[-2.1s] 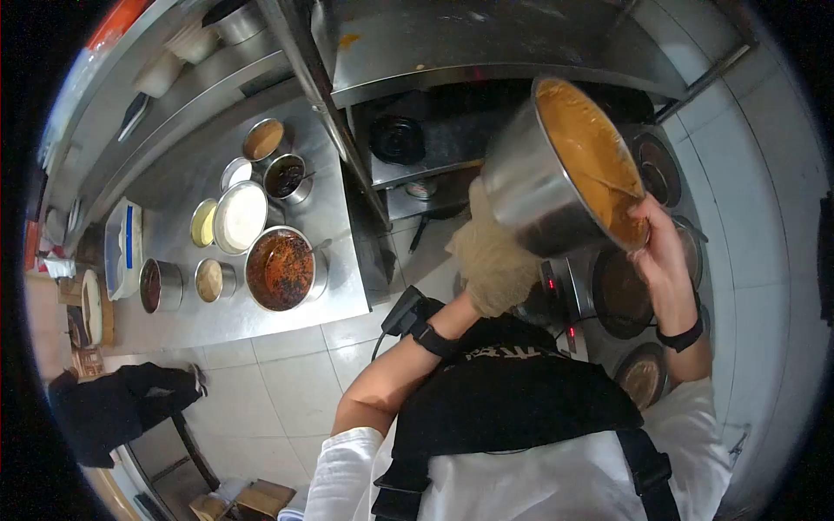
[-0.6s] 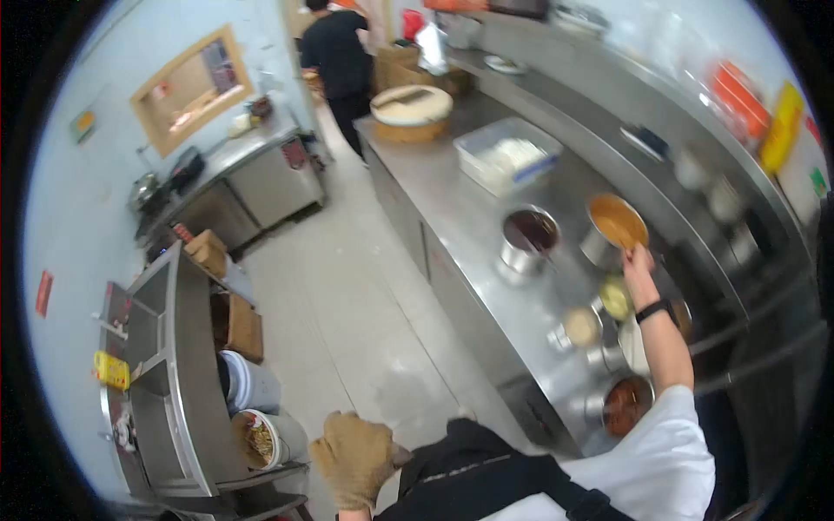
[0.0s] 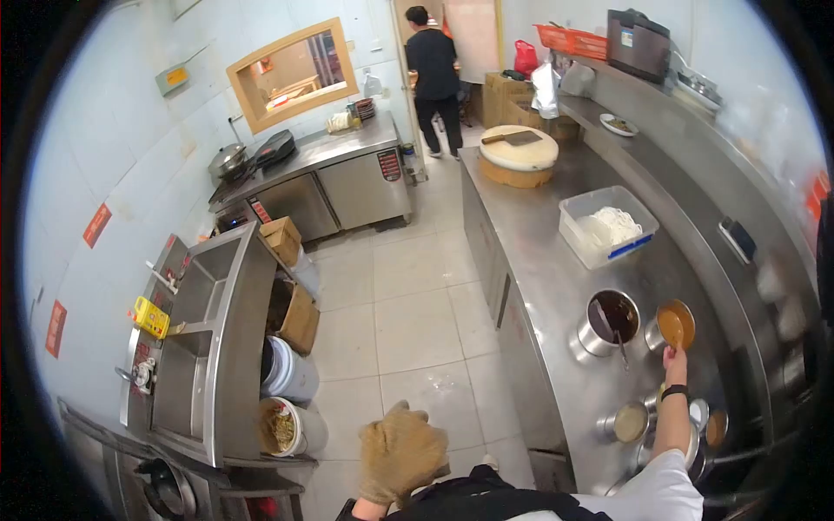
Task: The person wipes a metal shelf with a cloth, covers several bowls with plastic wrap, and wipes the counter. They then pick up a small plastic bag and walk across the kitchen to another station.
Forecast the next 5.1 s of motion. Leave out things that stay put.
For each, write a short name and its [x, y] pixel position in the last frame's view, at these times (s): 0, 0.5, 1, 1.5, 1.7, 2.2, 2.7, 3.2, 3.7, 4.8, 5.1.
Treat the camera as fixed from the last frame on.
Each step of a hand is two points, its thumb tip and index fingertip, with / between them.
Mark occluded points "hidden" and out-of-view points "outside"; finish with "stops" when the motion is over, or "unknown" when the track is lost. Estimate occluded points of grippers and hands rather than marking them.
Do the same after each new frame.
tan cleaning cloth: [401, 452] [493, 514] hidden hidden hidden hidden hidden hidden hidden hidden hidden
left hand: [442, 452]/[430, 447] outside unknown

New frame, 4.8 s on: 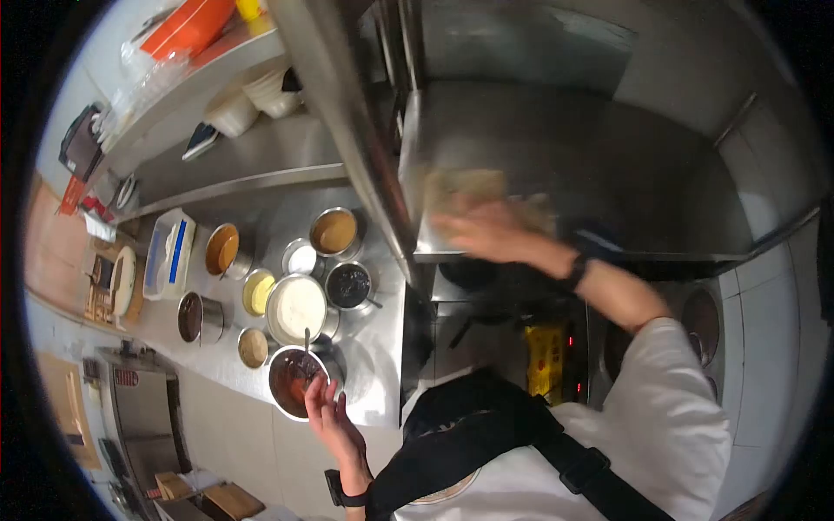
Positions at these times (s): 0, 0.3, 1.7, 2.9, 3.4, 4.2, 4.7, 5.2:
tan cleaning cloth: [476, 198] [565, 149] hidden [713, 210] [712, 225] [711, 245] [655, 245] [503, 328]
left hand: [329, 403]/[318, 382] [378, 313]/[358, 279] unknown
right hand: [464, 237]/[449, 215] [568, 156]/[567, 147] unknown

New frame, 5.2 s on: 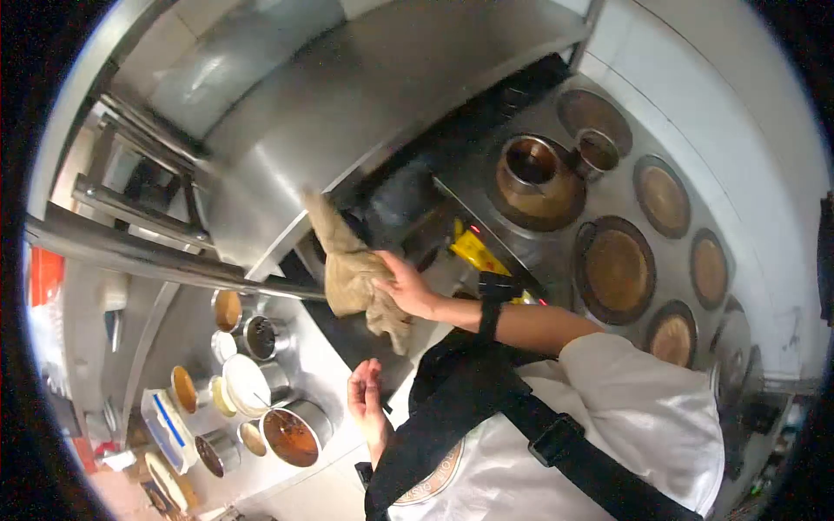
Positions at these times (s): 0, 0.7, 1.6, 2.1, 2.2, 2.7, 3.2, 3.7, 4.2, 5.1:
tan cleaning cloth: [354, 276] [621, 270] hidden hidden hidden hidden hidden hidden hidden hidden
large steel pot of red chili oil: [294, 434] [294, 434] [294, 434] [291, 438] [289, 440] [268, 458] stops
large steel pot of cream-white powder: [250, 386] [250, 386] [250, 386] [250, 386] [250, 386] [255, 389] [322, 407] [324, 239] [278, 76] [278, 76]
small steel pot of black paste: [265, 337] [265, 337] [265, 337] [265, 337] [265, 337] [265, 337] [265, 337] [265, 337] [265, 337] [266, 359]
left hand: [370, 379]/[366, 365] [432, 375]/[432, 366] [338, 475]/[337, 466] [312, 464]/[314, 465] [310, 465]/[312, 467] [290, 475]/[290, 476] [315, 463]/[317, 460] [317, 441]/[318, 436] [326, 467]/[327, 465] [317, 487]/[316, 482]
right hand: [374, 282]/[371, 253] [562, 262]/[564, 247] [342, 390]/[335, 388] [281, 380]/[280, 379] [272, 381]/[274, 379] [266, 389]/[267, 387] [337, 394]/[336, 392] [364, 251]/[360, 253] [225, 205]/[222, 209] [275, 355]/[270, 347]

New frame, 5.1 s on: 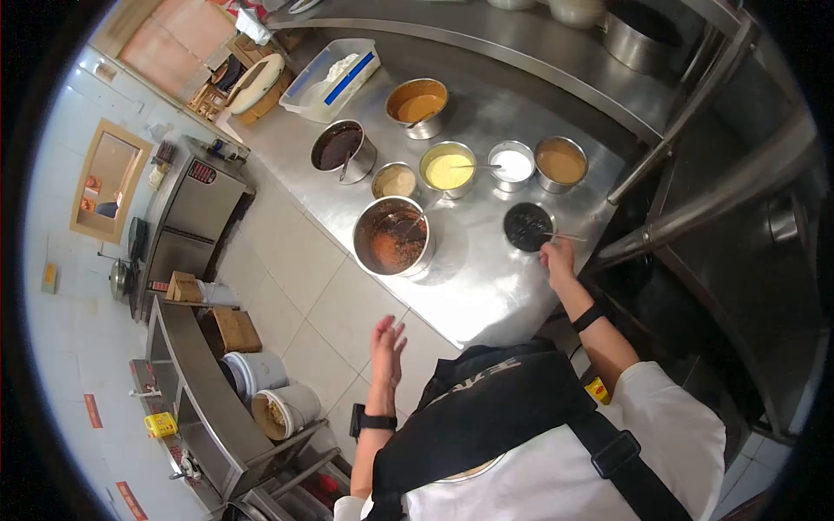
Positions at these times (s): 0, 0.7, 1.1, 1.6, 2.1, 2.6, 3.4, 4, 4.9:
small steel pot of black paste: [528, 228] [475, 265] stops
small steel pot of white powder: [511, 165] [511, 165] [514, 162] [525, 158] [662, 329] [743, 142] stops
steel pot of brown powder: [560, 164] [560, 164] [560, 164] [560, 164] [560, 164] [560, 164] [570, 165] [630, 325] [755, 226]
left hand: [392, 330]/[393, 320] [394, 278]/[382, 265] [421, 325]/[417, 311] [428, 339]/[433, 327] [462, 338]/[469, 331] [456, 352]/[464, 345] [420, 388]/[425, 380] [355, 301]/[360, 291] [381, 181]/[379, 188]
right hand: [545, 245]/[548, 234] [523, 190]/[519, 186] [521, 173]/[522, 173] [546, 182]/[543, 177] [708, 362]/[702, 344] [764, 234]/[758, 228] [573, 178]/[568, 182] [673, 328]/[666, 306] [673, 348]/[668, 345]

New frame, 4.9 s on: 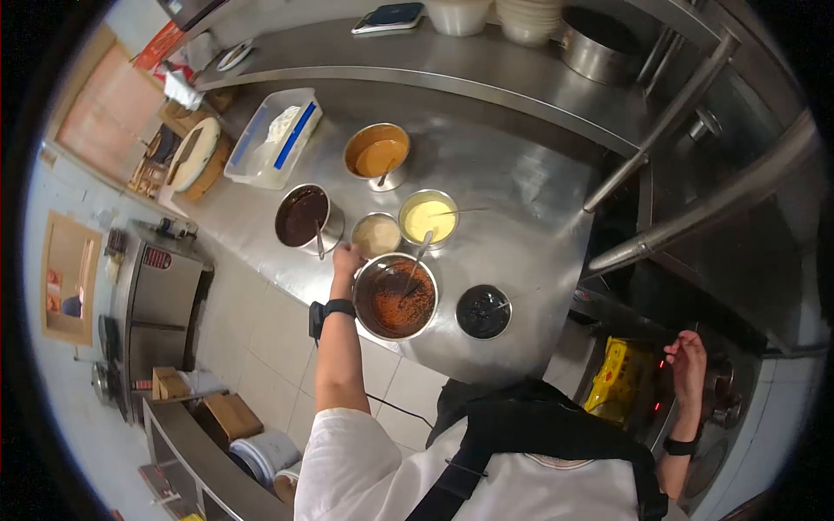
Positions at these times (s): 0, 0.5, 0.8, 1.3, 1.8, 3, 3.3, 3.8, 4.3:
small steel pot of beige powder: [377, 236] [371, 270] [598, 338] [742, 265] [749, 212] stops
black plastic dish: hidden [617, 274] [617, 274] [617, 274] [617, 274] [725, 287] [732, 209] [726, 191] [745, 208]
left hand: [359, 245]/[357, 252] [346, 292]/[350, 285] [571, 348]/[563, 330] [692, 355]/[691, 345] [629, 373]/[631, 372] [622, 373]/[624, 373] [625, 372]/[627, 373] [622, 375]/[625, 374] [620, 378]/[623, 378]
right hand: [688, 337]/[683, 335] [611, 345]/[606, 342] [647, 359]/[641, 356] [764, 289]/[759, 291] [646, 309]/[647, 304] [758, 297]/[752, 286] [750, 236]/[744, 229] [748, 219]/[738, 215] [748, 261]/[750, 253]

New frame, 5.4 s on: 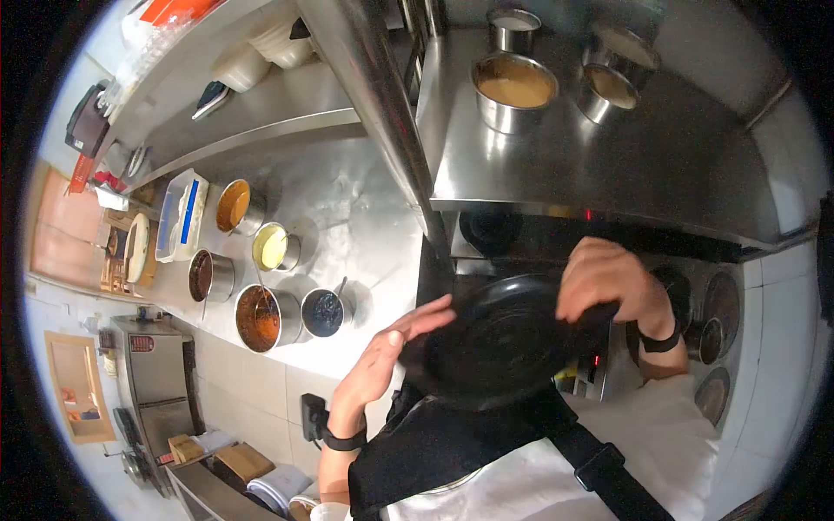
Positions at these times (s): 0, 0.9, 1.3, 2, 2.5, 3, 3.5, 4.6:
black plastic dish: [502, 341] [507, 70] [508, 70] [508, 70] [508, 70] [508, 70] [508, 70] [478, 64]
black plastic dish: [491, 229] [491, 229] [491, 229] [488, 239] [488, 237] [629, 116] [592, 87] [600, 87]
left hand: [396, 330]/[426, 301] [423, 364]/[433, 357] [421, 362]/[428, 355] [426, 375]/[427, 367] [422, 377]/[423, 372] [444, 357]/[444, 347] [447, 353]/[448, 344] [435, 359]/[435, 348]
right hand: [582, 321]/[576, 314] [548, 82]/[547, 93] [444, 146]/[442, 121] [485, 261]/[486, 244] [490, 253]/[492, 245] [680, 130]/[668, 127] [625, 95]/[623, 98] [464, 85]/[466, 53]

